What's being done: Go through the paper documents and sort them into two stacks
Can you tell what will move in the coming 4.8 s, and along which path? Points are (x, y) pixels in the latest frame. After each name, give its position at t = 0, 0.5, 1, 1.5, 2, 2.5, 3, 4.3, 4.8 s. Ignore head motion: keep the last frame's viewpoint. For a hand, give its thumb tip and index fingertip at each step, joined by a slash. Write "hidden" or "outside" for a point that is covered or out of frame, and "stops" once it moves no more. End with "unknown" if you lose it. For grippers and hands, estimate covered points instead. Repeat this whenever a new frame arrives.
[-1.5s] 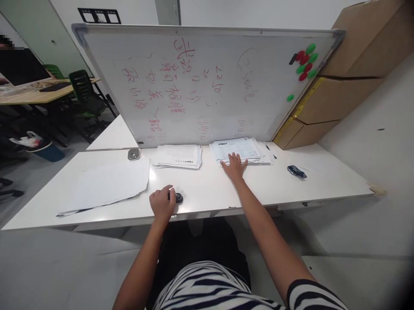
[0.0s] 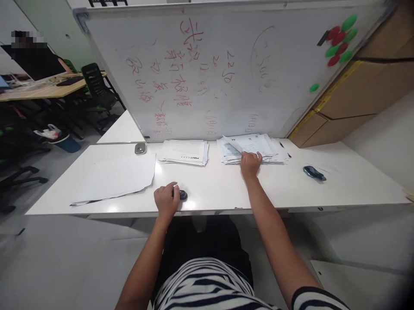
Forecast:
black stapler: (179, 195) (179, 195) (179, 195) (179, 195) (179, 195) (179, 195) (172, 200) (173, 199) (170, 197)
light blue printed forms: (247, 146) (217, 188) (220, 211) (228, 220) (214, 184) (217, 194) (224, 207) (198, 218) (200, 216)
left hand: (175, 188)/(176, 185) (179, 193)/(178, 188) (190, 210)/(203, 215) (198, 222)/(205, 225) (195, 201)/(195, 195) (196, 204)/(198, 199) (172, 192)/(174, 194) (179, 177)/(182, 176) (194, 183)/(190, 179)
right hand: (243, 155)/(240, 156) (215, 199)/(215, 200) (223, 233)/(213, 230) (240, 219)/(274, 201) (232, 193)/(233, 187) (232, 199)/(232, 194) (240, 215)/(241, 209) (218, 217)/(215, 212) (215, 218)/(213, 214)

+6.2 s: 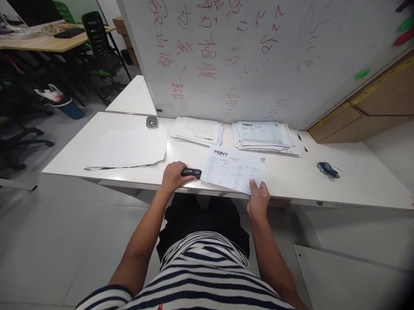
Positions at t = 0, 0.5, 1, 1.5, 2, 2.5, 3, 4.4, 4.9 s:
black stapler: (188, 173) (186, 170) (186, 169) (187, 169) (187, 168) (187, 169) (181, 167) (181, 166) (184, 164)
light blue printed forms: (234, 169) (202, 130) stops
set of white-backed paper sheets: (263, 134) (263, 134) (266, 132) (265, 133) (266, 133) (266, 133) (234, 155) (223, 176) (225, 188)
left hand: (195, 177)/(187, 170) (192, 173)/(182, 169) (192, 172)/(182, 168) (192, 172)/(183, 168) (193, 172)/(183, 168) (193, 172)/(184, 168) (199, 181)/(191, 166) (203, 179)/(201, 172) (187, 166)/(181, 163)
right hand: (252, 181)/(252, 176) (228, 137)/(232, 130) (243, 142)/(248, 139) (255, 143)/(253, 139) (251, 142)/(253, 138) (255, 141)/(252, 140) (252, 175)/(246, 178) (237, 187)/(234, 183) (240, 197)/(239, 196)

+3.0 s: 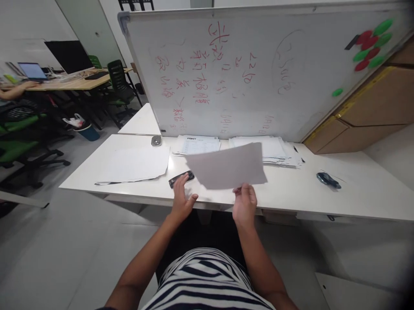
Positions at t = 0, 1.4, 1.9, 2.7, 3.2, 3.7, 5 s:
set of white-backed paper sheets: (228, 166) (219, 187) (223, 199) (222, 193) (223, 198) (211, 201) (213, 199)
left hand: (197, 191)/(190, 178) (201, 189)/(199, 184) (187, 179)/(182, 176) (187, 184)/(186, 177) (187, 184)/(186, 177) (188, 187)/(187, 178) (182, 159)/(187, 159)
right hand: (245, 185)/(240, 188) (234, 198)/(233, 195) (239, 208)/(238, 207) (237, 205)/(237, 201) (238, 206)/(237, 203) (228, 208)/(226, 204) (231, 209)/(229, 209)

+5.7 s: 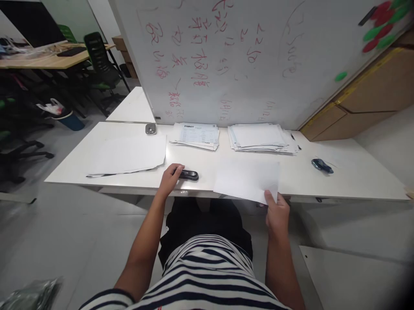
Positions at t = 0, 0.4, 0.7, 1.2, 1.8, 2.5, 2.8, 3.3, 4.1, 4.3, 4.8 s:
set of white-backed paper sheets: (247, 180) (239, 178) (208, 145) (202, 137) stops
set of white paper sheets: (257, 136) (257, 136) (257, 136) (257, 136) (258, 136) (258, 136) (258, 135) (256, 136) (256, 135) (256, 135) (242, 133)
right hand: (264, 190)/(261, 189) (257, 188)/(255, 187) (223, 149)/(224, 151) (211, 142)/(219, 135) (241, 148)/(245, 142) (241, 146)/(246, 142) (241, 146)/(244, 143) (238, 145)/(246, 140) (241, 146)/(244, 140) (241, 144)/(244, 140) (243, 140)/(242, 139)

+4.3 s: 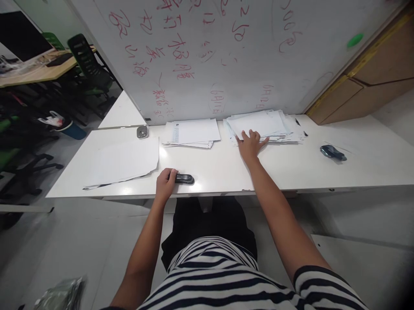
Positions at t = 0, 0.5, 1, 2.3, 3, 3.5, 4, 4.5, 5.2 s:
black stapler: (182, 179) (181, 179) (171, 181) (171, 181) (179, 181) (179, 180) (178, 179) (179, 181) (181, 180)
set of white paper sheets: (256, 125) (239, 125) (212, 167) (233, 177) (219, 191) (211, 194) (217, 191) (211, 192) (220, 192)
left hand: (174, 171)/(178, 173) (174, 171)/(178, 174) (180, 182)/(176, 172) (198, 183)/(197, 172) (188, 182)/(184, 176) (188, 182)/(185, 175) (187, 180)/(184, 175) (189, 176)/(187, 175) (188, 173)/(185, 178)
right hand: (239, 138)/(242, 133) (239, 134)/(239, 133) (250, 177)/(234, 165) (252, 188)/(250, 184) (237, 193)/(236, 187) (229, 194)/(228, 188) (237, 193)/(236, 188) (228, 194)/(228, 189) (240, 191)/(240, 188)

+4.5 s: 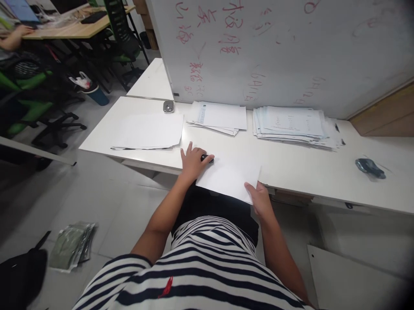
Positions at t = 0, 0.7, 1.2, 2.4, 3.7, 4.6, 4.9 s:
set of white paper sheets: (230, 177) (240, 178) (223, 118) stops
dark smartwatch with blue screen: (370, 168) (370, 168) (370, 168) hidden (316, 155) (336, 156) (336, 156)
right hand: (246, 182)/(245, 178) (260, 181)/(259, 179) (239, 119)/(242, 119) unknown

